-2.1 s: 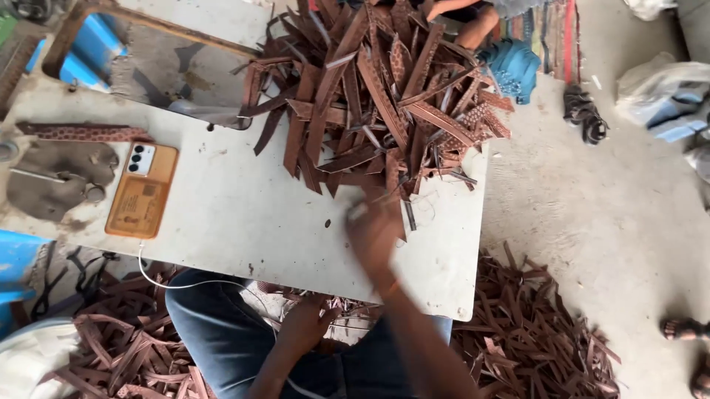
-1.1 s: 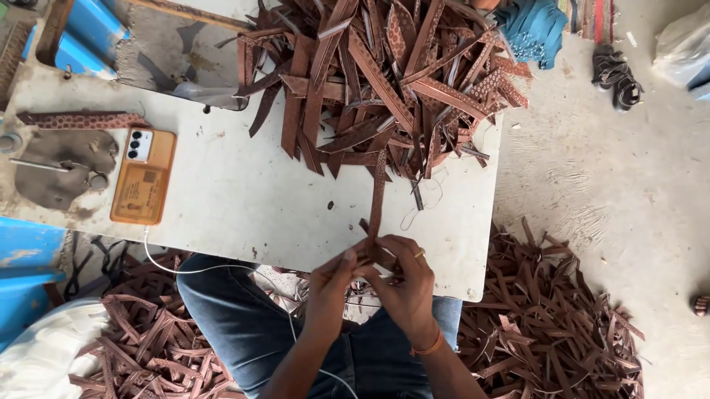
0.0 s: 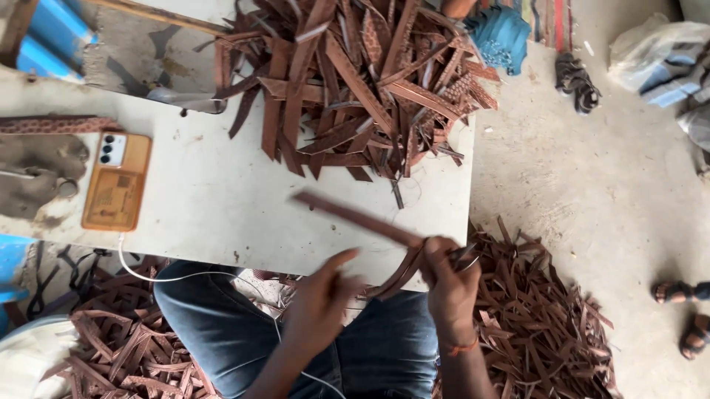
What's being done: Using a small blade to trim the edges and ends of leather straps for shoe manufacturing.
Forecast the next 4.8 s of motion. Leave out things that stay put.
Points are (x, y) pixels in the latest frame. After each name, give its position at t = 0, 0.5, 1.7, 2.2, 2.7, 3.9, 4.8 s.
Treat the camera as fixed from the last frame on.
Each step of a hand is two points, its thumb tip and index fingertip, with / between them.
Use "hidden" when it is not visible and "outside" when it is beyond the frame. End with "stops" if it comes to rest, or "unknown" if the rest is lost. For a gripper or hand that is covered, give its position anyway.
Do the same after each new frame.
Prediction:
small metal thread snips: (467, 262) (405, 298) (469, 261) (543, 261) hidden (411, 223) (397, 242)
brown V-shaped leather strap: (383, 231) (336, 254) (323, 274) (272, 263) (393, 198) hidden hidden
brown V-shaped leather strap: hidden hidden hidden hidden hidden (391, 178) (384, 218)
left hand: (346, 278)/(348, 261) (361, 252)/(362, 286) (359, 258)/(367, 244) (304, 251)/(309, 267) (331, 291)/(327, 294) (331, 286)/(335, 267) (378, 254)/(373, 241)
right hand: (436, 243)/(423, 252) (379, 276)/(384, 262) (453, 248)/(442, 251) (498, 242)/(484, 248) (407, 238)/(403, 228) (394, 221)/(394, 212) (406, 245)/(397, 227)

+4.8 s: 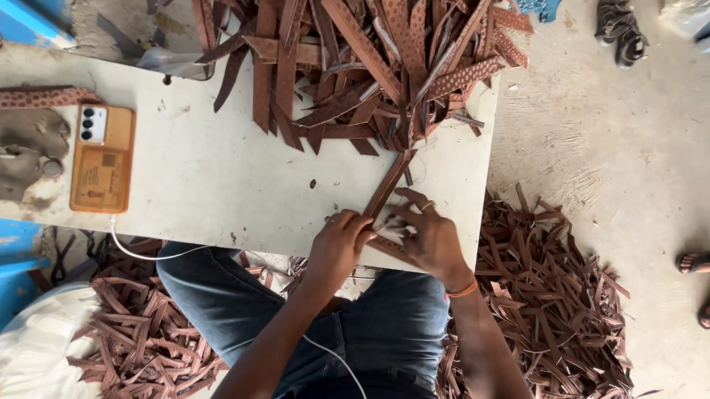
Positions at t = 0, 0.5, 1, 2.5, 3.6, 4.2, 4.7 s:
small metal thread snips: (394, 225) (390, 244) (391, 240) (378, 235) stops
left hand: (373, 236)/(369, 221) (370, 249)/(372, 228) (366, 232)/(365, 230) (365, 239)/(362, 235) (356, 235)/(355, 231) (358, 241)/(357, 234) (356, 236)/(355, 231)
right hand: (404, 228)/(394, 209) (372, 248)/(381, 253) (392, 245)/(395, 226) (383, 238)/(378, 225) (391, 241)/(379, 230) (383, 234)/(382, 231) (387, 244)/(381, 231)

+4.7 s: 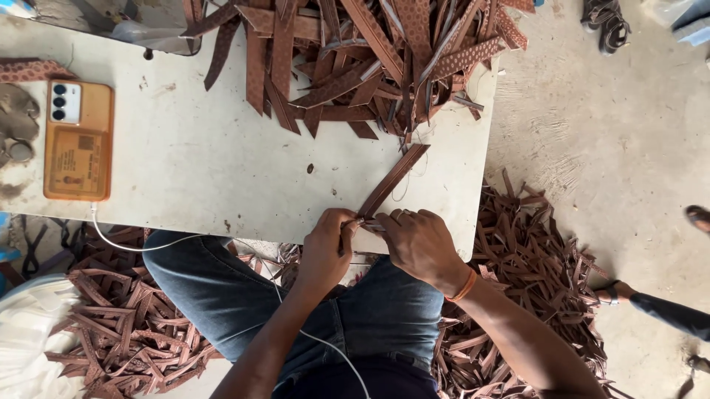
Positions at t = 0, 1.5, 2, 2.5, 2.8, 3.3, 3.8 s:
small metal thread snips: (374, 224) (426, 225) (405, 244) (435, 80) (454, 87) (395, 210) (441, 131)
brown V-shaped leather strap: (382, 192) (422, 195) (395, 202) hidden hidden hidden hidden
thin brown leather strap: hidden hidden hidden (485, 3) (461, 28) (353, 186) hidden
left hand: (353, 223)/(352, 218) (303, 226)/(302, 215) (326, 264)/(311, 258) (312, 257)/(306, 244) (324, 262)/(320, 250) (313, 255)/(312, 243) (318, 265)/(316, 254)
right hand: (384, 231)/(379, 218) (426, 226)/(415, 225) (389, 239)/(381, 227) (409, 102)/(413, 75) (432, 80)/(450, 60) (375, 201)/(376, 200) (419, 125)/(430, 126)

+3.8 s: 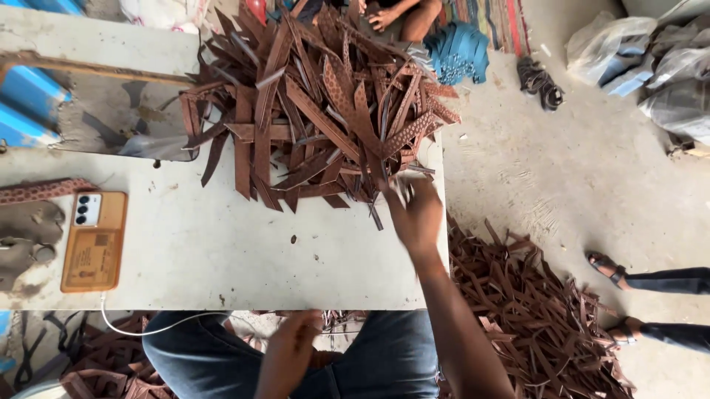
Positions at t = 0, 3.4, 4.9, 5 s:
small metal thread snips: (404, 190) hidden (353, 279) (353, 279)
left hand: (317, 324)/(315, 314) (329, 264)/(338, 258) (341, 280)/(338, 276) (340, 280)/(338, 276)
right hand: (385, 187)/(395, 186) (323, 310)/(320, 295) (359, 280)/(353, 267) (358, 280)/(352, 267)

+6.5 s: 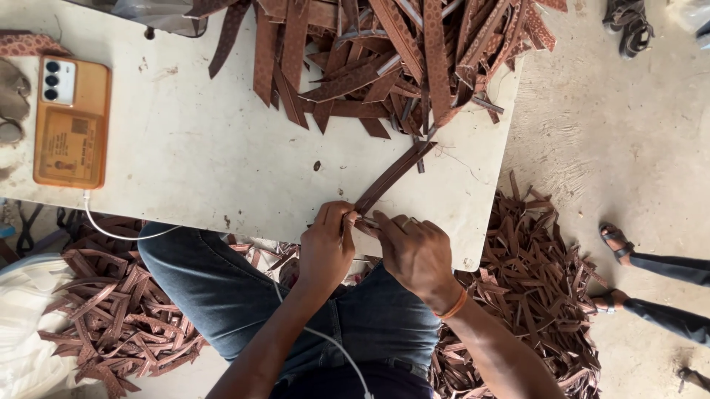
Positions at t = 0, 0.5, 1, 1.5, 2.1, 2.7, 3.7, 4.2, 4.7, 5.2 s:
small metal thread snips: (371, 223) (369, 224) (364, 218) (368, 219) (375, 222) (370, 222) (366, 222) (371, 224) (387, 242) (481, 158)
brown V-shaped leather strap: (382, 185) (379, 186) (376, 178) (378, 182) (379, 184) (380, 182) (378, 188) (376, 188) (365, 197) (61, 368)
left hand: (353, 213)/(349, 213) (351, 214)/(348, 214) (348, 215)/(346, 212) (349, 213)/(348, 212) (344, 212)/(345, 213) (338, 206)/(344, 206) (342, 213)/(338, 209) (320, 205)/(321, 203) (292, 271)/(291, 276) (304, 279)/(299, 274)
right hand: (377, 229)/(377, 217) (378, 231)/(375, 214) (375, 222)/(370, 207) (373, 223)/(371, 208) (375, 225)/(377, 212) (368, 227)/(376, 217) (367, 229)/(376, 214) (366, 228)/(373, 214) (361, 252)/(368, 232) (447, 147)/(462, 127)

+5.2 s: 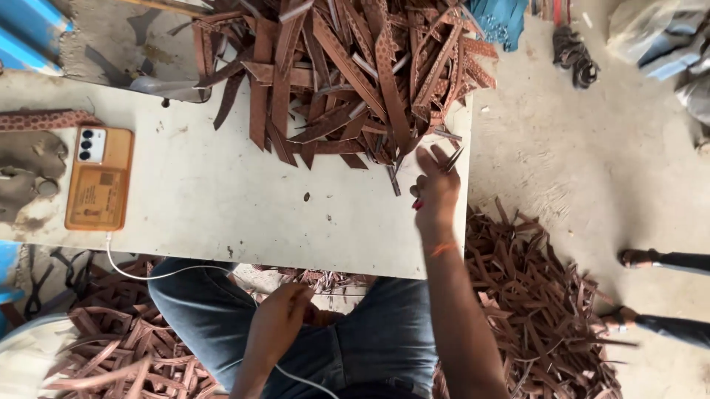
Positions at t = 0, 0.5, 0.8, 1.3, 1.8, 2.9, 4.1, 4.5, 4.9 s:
small metal thread snips: (448, 165) (396, 263) (373, 264) (413, 273) (379, 236) (369, 226) stops
brown V-shaped leather strap: (393, 105) (355, 206) (343, 220) (364, 230) (366, 210) (364, 194) (365, 199) (362, 195) (359, 190)
left hand: (312, 292)/(307, 290) (325, 248)/(336, 243) (328, 240)/(352, 234) (336, 248)/(337, 223) (347, 222)/(349, 214) (349, 223)/(347, 222) (350, 224)/(350, 221) (349, 226)/(349, 223) (344, 223)/(345, 220)
right hand: (417, 159)/(429, 143) (380, 242)/(375, 233) (365, 265)/(357, 249) (383, 271)/(383, 257) (378, 243)/(377, 227) (369, 229)/(368, 214) (369, 231)/(370, 223) (364, 225)/(369, 225) (366, 227)/(371, 219)

